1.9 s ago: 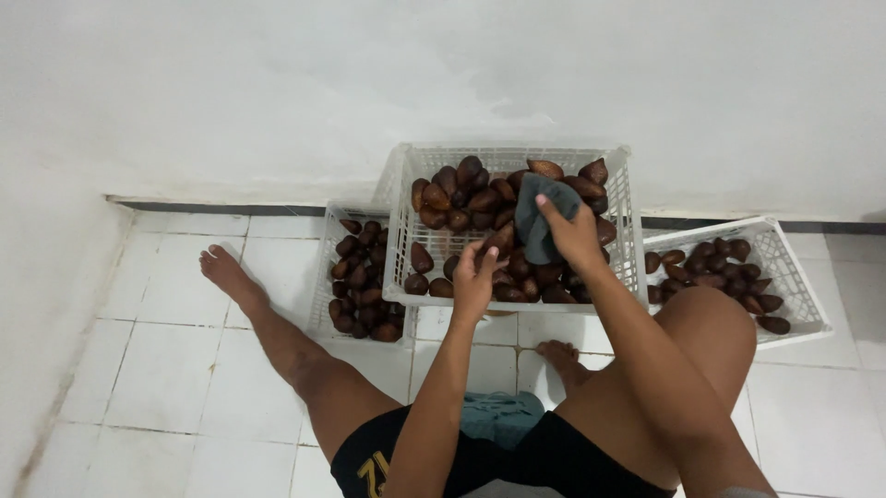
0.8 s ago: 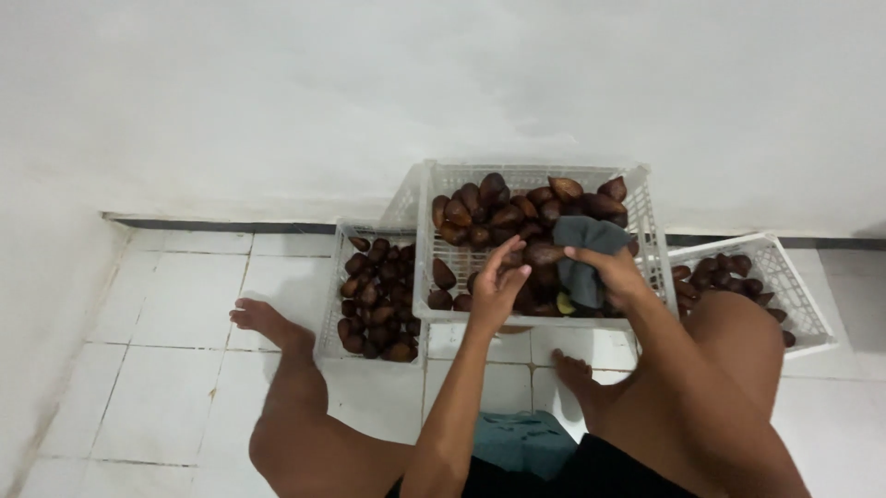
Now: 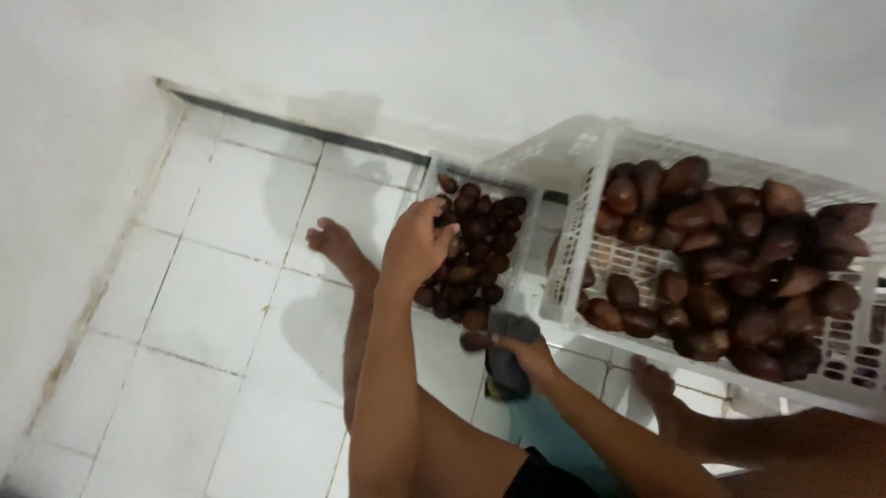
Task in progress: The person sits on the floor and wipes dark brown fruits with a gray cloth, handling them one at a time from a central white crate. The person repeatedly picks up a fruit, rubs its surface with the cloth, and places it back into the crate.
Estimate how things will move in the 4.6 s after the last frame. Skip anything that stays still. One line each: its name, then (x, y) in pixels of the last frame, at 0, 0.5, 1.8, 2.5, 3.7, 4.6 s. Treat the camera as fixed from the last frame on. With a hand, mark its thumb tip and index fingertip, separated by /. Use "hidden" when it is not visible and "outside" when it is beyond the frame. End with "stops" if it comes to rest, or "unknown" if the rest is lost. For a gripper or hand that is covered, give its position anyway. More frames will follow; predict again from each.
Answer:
gray cloth: (509, 354) (464, 308) (694, 331) (839, 331) outside outside
dark brown salak fruit: (706, 303) (706, 303) hidden hidden (709, 313) (773, 298)
left hand: (458, 224)/(444, 206) (465, 249)/(440, 222) (652, 303)/(624, 280) outside/(813, 291) (744, 327)/(732, 305) (802, 331)/(780, 282)
right hand: (487, 336)/(516, 326) (452, 289)/(475, 287) (717, 335)/(714, 303) (874, 305)/(839, 312) outside outside

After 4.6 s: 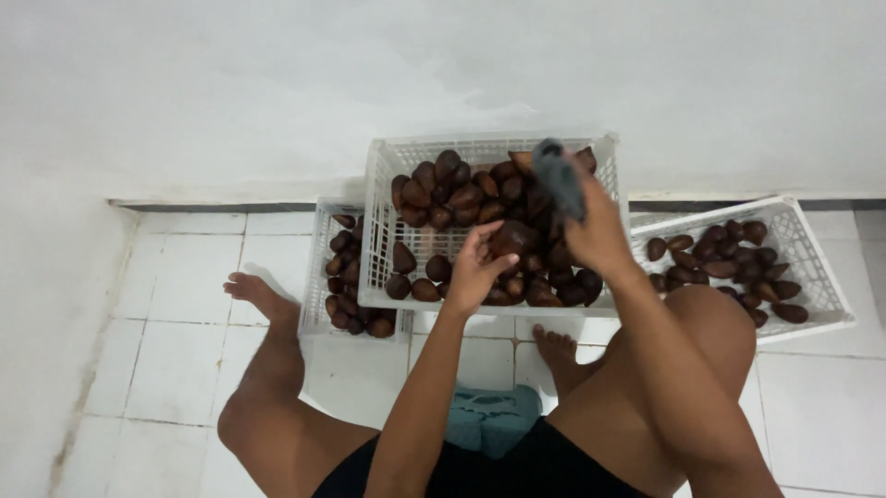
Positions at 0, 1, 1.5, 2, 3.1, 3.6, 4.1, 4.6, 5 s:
gray cloth: (558, 180) (504, 207) (482, 214) (513, 194) (514, 208) (479, 227) (468, 245) (490, 225) (513, 208)
dark brown salak fruit: (514, 239) (477, 240) (476, 246) (477, 235) (473, 244) (463, 250) (473, 254) (485, 257) (485, 249)
left hand: (518, 257)/(503, 225) (486, 257)/(467, 224) (493, 257)/(476, 234) (483, 253)/(463, 229) (478, 262)/(457, 236) (475, 256)/(471, 228) (487, 258)/(491, 258) (489, 268)/(481, 234) (481, 261)/(474, 230)
right hand: (564, 207)/(558, 159) (523, 193)/(511, 196) (481, 217)/(481, 213) (519, 181)/(515, 180) (527, 173)/(514, 191) (476, 240)/(479, 222) (465, 271)/(459, 235) (483, 210)/(479, 216) (509, 186)/(507, 210)

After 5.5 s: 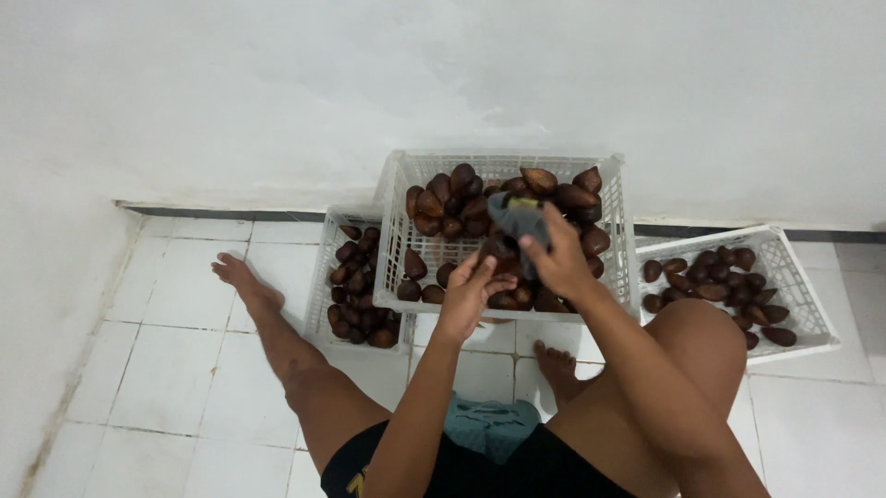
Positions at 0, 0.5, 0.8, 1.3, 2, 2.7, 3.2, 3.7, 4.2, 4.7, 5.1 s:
dark brown salak fruit: (498, 253) (510, 264) (515, 268) (497, 248) stops
left hand: (492, 258)/(501, 245) (519, 276)/(520, 277) (520, 279)/(522, 265) (500, 259)/(494, 235) stops
right hand: (521, 234)/(515, 216) (514, 224)/(526, 249) (524, 206)/(534, 242) (517, 226)/(524, 220) (522, 236)/(524, 216) (516, 246)/(529, 247) (517, 248)/(522, 238) stops

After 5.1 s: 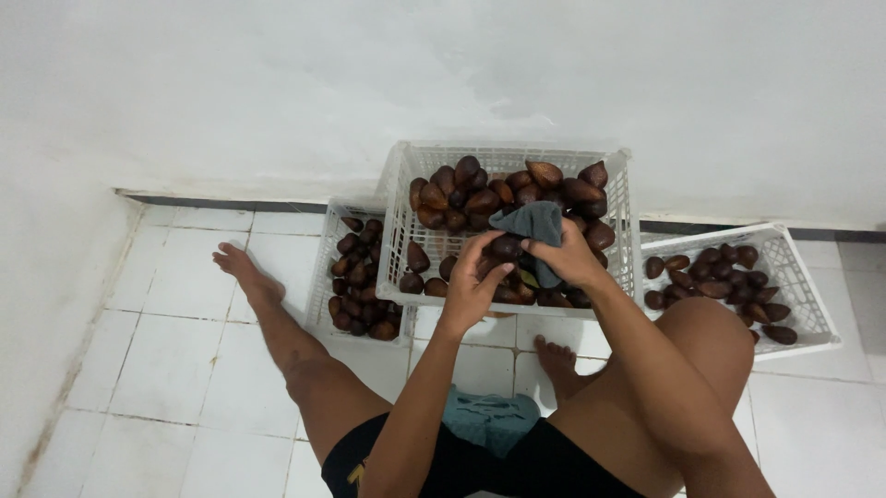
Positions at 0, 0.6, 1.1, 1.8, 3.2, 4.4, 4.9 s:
gray cloth: (534, 230) (536, 229) (536, 230) (536, 230) (534, 229) (556, 217) (523, 246)
dark brown salak fruit: (505, 246) (506, 246) (506, 246) (506, 247) (503, 246) (501, 245) (505, 267)
left hand: (508, 259)/(502, 230) (509, 260)/(503, 230) (509, 261)/(503, 231) (509, 261)/(504, 231) (510, 260)/(502, 232) (505, 259)/(497, 226) (515, 278)/(506, 251)
right hand: (524, 243)/(526, 235) (525, 240)/(531, 236) (524, 243)/(528, 236) (525, 242)/(528, 233) (519, 239)/(525, 233) (552, 207)/(548, 216) (518, 230)/(524, 259)

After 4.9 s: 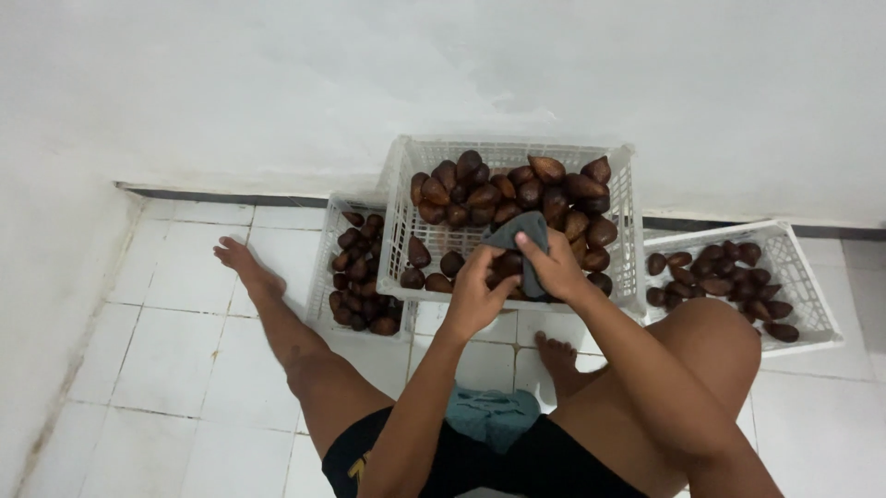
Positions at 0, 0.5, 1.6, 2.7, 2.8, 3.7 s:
gray cloth: (525, 242) (537, 219) (516, 234) (519, 244) (528, 236) (548, 225)
dark brown salak fruit: (507, 263) (485, 246) (502, 257) (503, 263) (507, 263) (525, 258)
left hand: (516, 274)/(508, 247) (498, 249)/(479, 242) (516, 268)/(501, 245) (517, 264)/(507, 263) (520, 266)/(508, 264) (534, 276)/(515, 249)
right hand: (520, 225)/(526, 255) (532, 219)/(529, 199) (509, 222)/(505, 231) (517, 244)/(519, 244) (526, 232)/(525, 237) (545, 205)/(555, 244)

